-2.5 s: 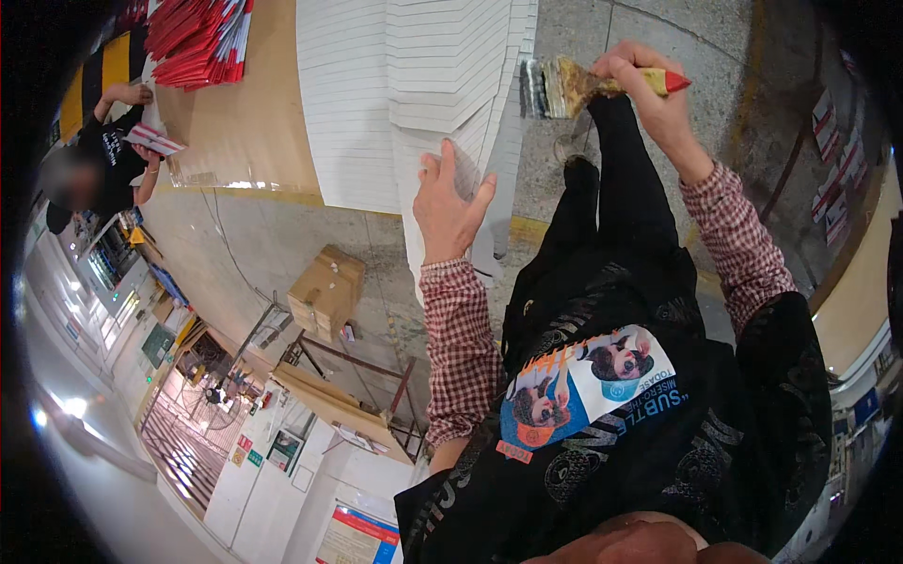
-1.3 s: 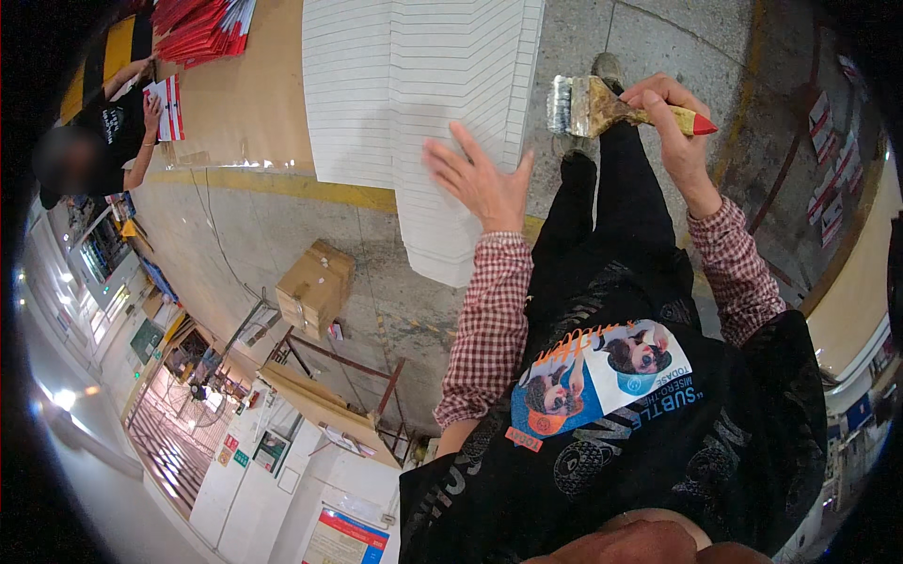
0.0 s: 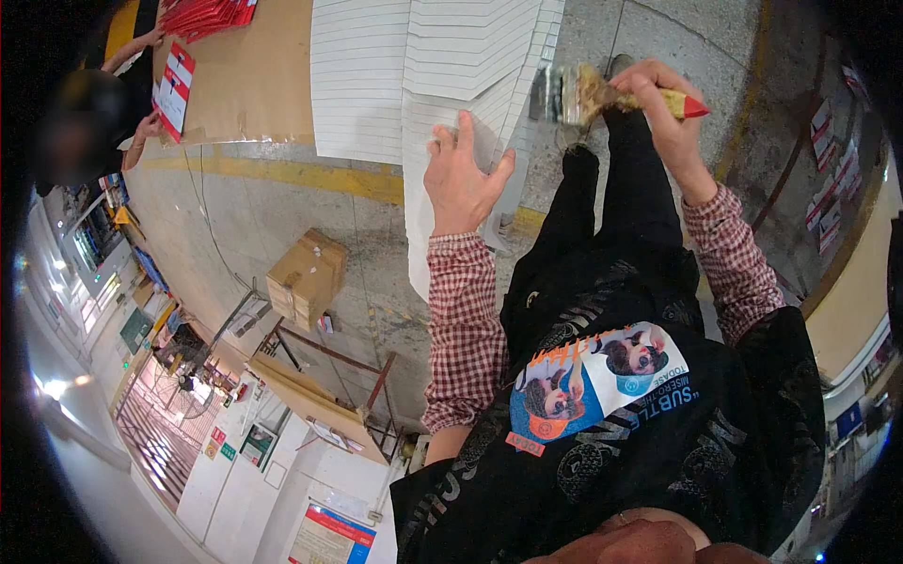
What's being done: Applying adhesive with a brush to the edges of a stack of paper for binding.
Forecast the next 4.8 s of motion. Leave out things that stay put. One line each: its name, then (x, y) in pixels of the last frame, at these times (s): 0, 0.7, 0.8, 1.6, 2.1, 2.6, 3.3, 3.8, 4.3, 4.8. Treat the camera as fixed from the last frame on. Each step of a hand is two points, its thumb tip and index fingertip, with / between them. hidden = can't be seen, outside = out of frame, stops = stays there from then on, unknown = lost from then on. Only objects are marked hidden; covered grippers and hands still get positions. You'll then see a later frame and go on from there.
wide glue brush with red-tipped yellow handle: (607, 96) (582, 132) (583, 130) (589, 108) (594, 93) (607, 158) (607, 96) (610, 101) (591, 125) (588, 139)
left hand: (510, 156)/(462, 114) (496, 184)/(433, 153) (494, 191)/(437, 153) (497, 180)/(452, 137) (502, 163)/(457, 122) (515, 175)/(457, 136) (498, 164)/(476, 106) (512, 145)/(486, 88) (504, 149)/(475, 92) (502, 154)/(472, 96)
right hand: (633, 81)/(623, 90) (605, 113)/(599, 125) (604, 112)/(597, 123) (611, 96)/(603, 103) (623, 80)/(611, 88) (640, 145)/(625, 151) (638, 88)/(623, 90) (634, 91)/(622, 97) (609, 106)/(602, 113) (598, 124)/(602, 130)

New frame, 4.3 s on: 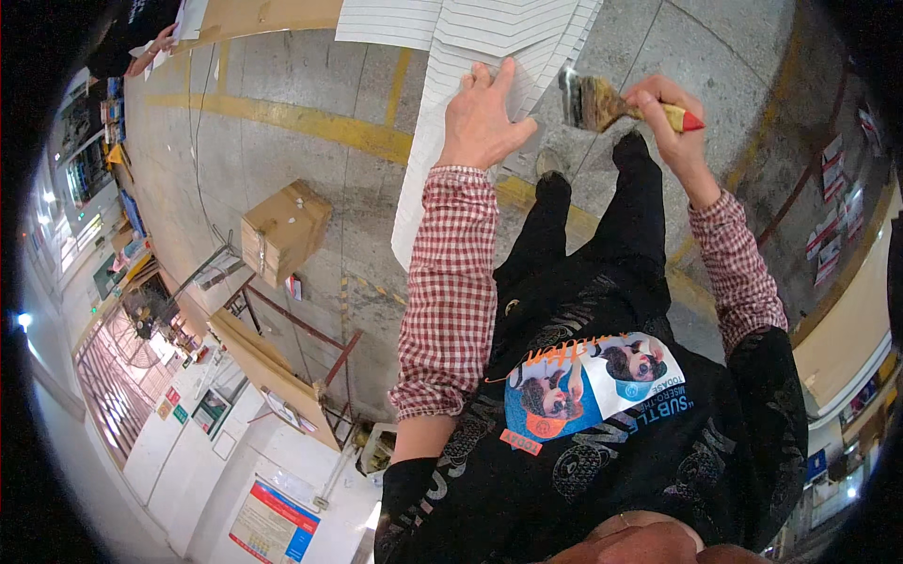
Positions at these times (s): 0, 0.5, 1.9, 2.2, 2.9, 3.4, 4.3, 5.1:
wide glue brush with red-tipped yellow handle: (622, 107) (618, 119) (705, 109) (813, 110) hidden hidden hidden hidden
left hand: (523, 121)/(504, 59) (519, 126)/(500, 62) (514, 146)/(487, 78) (519, 155)/(480, 97) unknown
right hand: (645, 91)/(636, 99) (632, 105)/(633, 114) (737, 101)/(726, 116) (846, 120)/(830, 117) unknown

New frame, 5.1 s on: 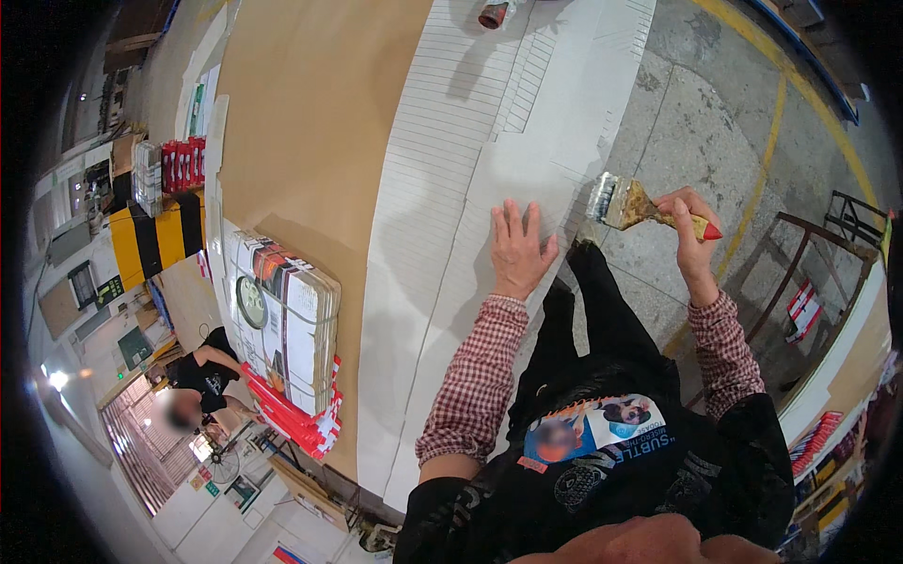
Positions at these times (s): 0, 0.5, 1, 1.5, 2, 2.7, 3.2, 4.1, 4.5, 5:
wide glue brush with red-tipped yellow handle: (646, 210) (638, 205) (634, 214) (619, 233) (621, 256) (603, 265) (599, 283) (586, 315) (576, 330) (575, 342)
left hand: (549, 237)/(534, 205) (542, 233)/(536, 208) (542, 234)/(537, 208) (545, 231)/(539, 206) (556, 246)/(529, 210) (535, 265)/(523, 235) (528, 297)/(508, 266) (519, 318)/(499, 289) (508, 311)/(501, 285) (512, 338)/(486, 312)
right hand: (677, 199)/(664, 210) (663, 196)/(655, 204) (660, 202)/(650, 210) (635, 234)/(633, 240) (644, 261)/(640, 267) (624, 276)/(621, 280) (617, 293)/(615, 295) (604, 323)/(600, 325) (594, 339)/(591, 339) (592, 353)/(589, 351)

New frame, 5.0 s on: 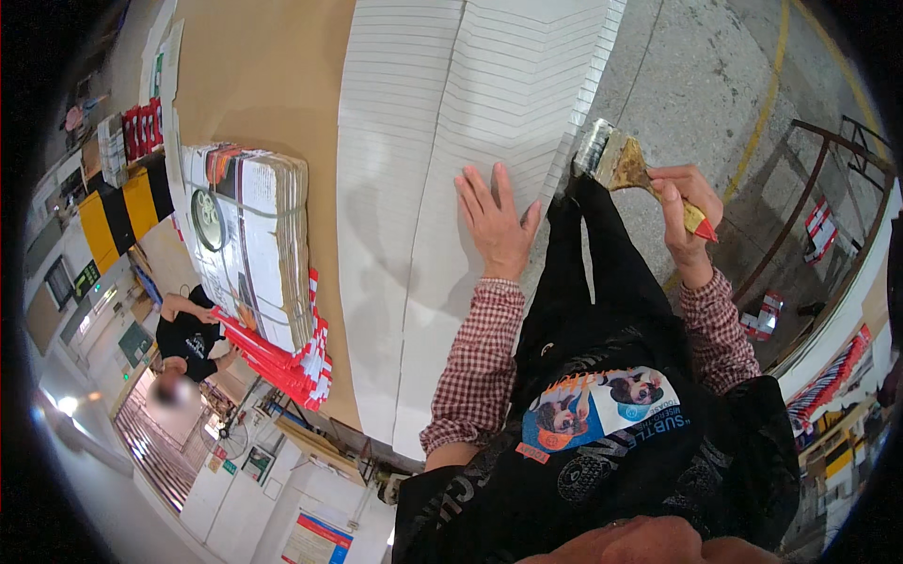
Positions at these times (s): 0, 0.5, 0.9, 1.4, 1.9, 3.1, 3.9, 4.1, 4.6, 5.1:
wide glue brush with red-tipped yellow handle: (639, 175) (620, 194) (612, 226) (596, 237) (614, 261) (573, 259) (564, 298) (555, 307) (551, 309) (548, 339)
left hand: (536, 203)/(501, 164) (514, 191)/(501, 162) (525, 215)/(489, 186) (508, 216)/(493, 188) (522, 246)/(479, 215) (503, 242)/(480, 215) (490, 271)/(473, 244) (500, 276)/(473, 249) (480, 295)/(465, 272) (494, 311)/(460, 291)
right hand: (667, 187)/(660, 188) (641, 206)/(637, 207) (635, 238)/(630, 239) (612, 242)/(610, 243) (644, 275)/(633, 271) (596, 273)/(593, 270) (581, 307)/(579, 303) (570, 316)/(568, 313) (569, 320)/(565, 315) (561, 349)/(559, 344)

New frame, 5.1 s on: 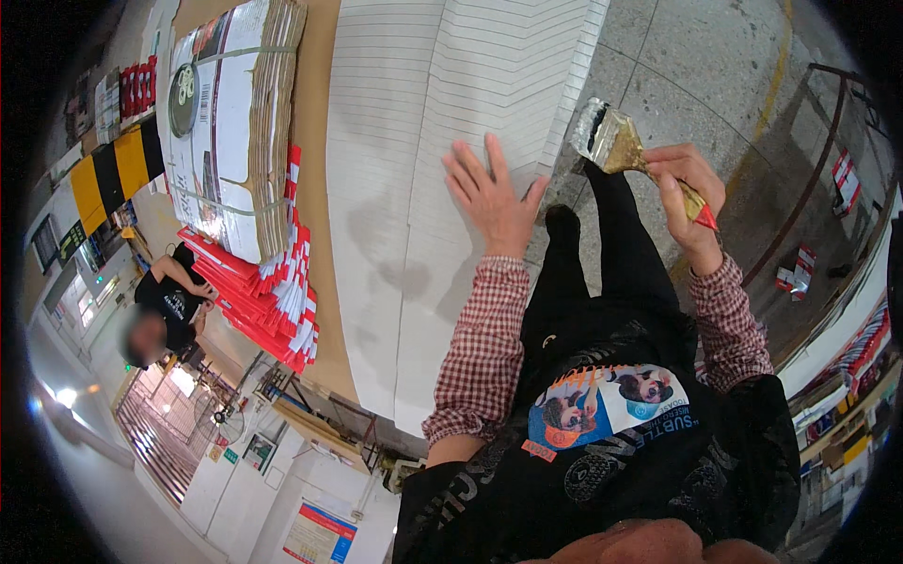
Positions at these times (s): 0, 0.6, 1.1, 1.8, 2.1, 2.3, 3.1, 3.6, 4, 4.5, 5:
wide glue brush with red-tipped yellow handle: (638, 159) (618, 173) (609, 198) (591, 245) (578, 235) (577, 259) (668, 244) (749, 36) hidden hidden hidden
left hand: (538, 174)/(491, 138) (510, 168)/(494, 138) (518, 211)/(489, 177) (519, 234)/(477, 203) (498, 241)/(473, 210) (489, 237)/(474, 209) (498, 248)/(469, 218) (444, 202)/(425, 193) (403, 38)/(378, 33) outside/(442, 2) (538, 61)/(504, 71)
right hand: (661, 171)/(654, 170) (640, 187)/(635, 186) (633, 212)/(628, 210) (610, 256)/(606, 253) (595, 249)/(591, 246) (590, 269)/(587, 266) (705, 262)/(691, 255) (799, 49)/(777, 46) unknown

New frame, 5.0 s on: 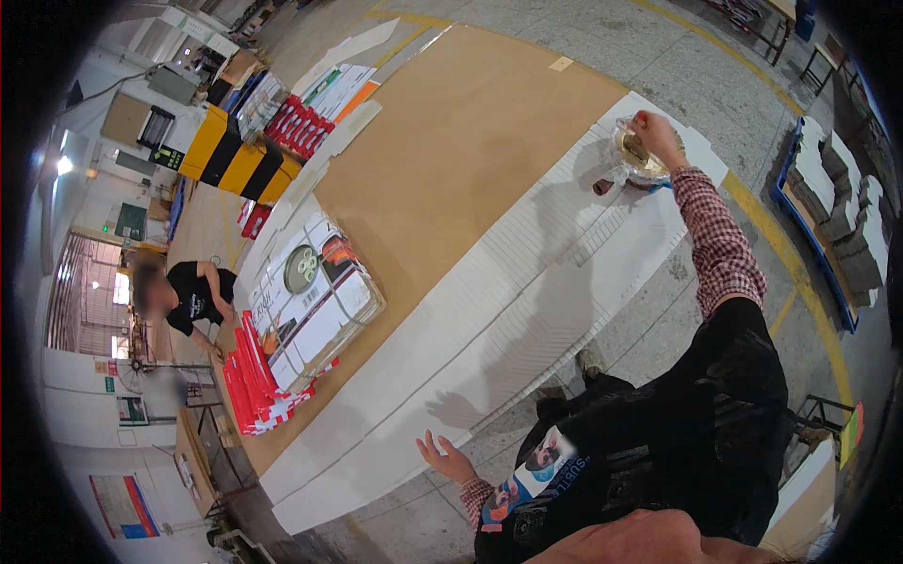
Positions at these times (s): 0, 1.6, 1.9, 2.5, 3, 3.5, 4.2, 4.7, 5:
wide glue brush with red-tipped yellow handle: (636, 141) (539, 196) (443, 351) (396, 476) (420, 543) (431, 542) (424, 523) (415, 515) (409, 514)
left hand: (440, 438)/(428, 432) (471, 534)/(466, 531) (397, 526)/(392, 521) (380, 489)/(371, 477) (385, 462)/(371, 445) (386, 443)/(376, 430) (389, 476)/(375, 459) (388, 486)/(388, 473) (386, 484)/(389, 473)
right hand: (631, 123)/(640, 123) (569, 194)/(559, 189) (465, 342)/(455, 349) (407, 485)/(404, 484) (436, 562)/(429, 554) (449, 561)/(441, 553) (438, 536)/(435, 531) (425, 521)/(422, 518) (418, 518)/(416, 516)

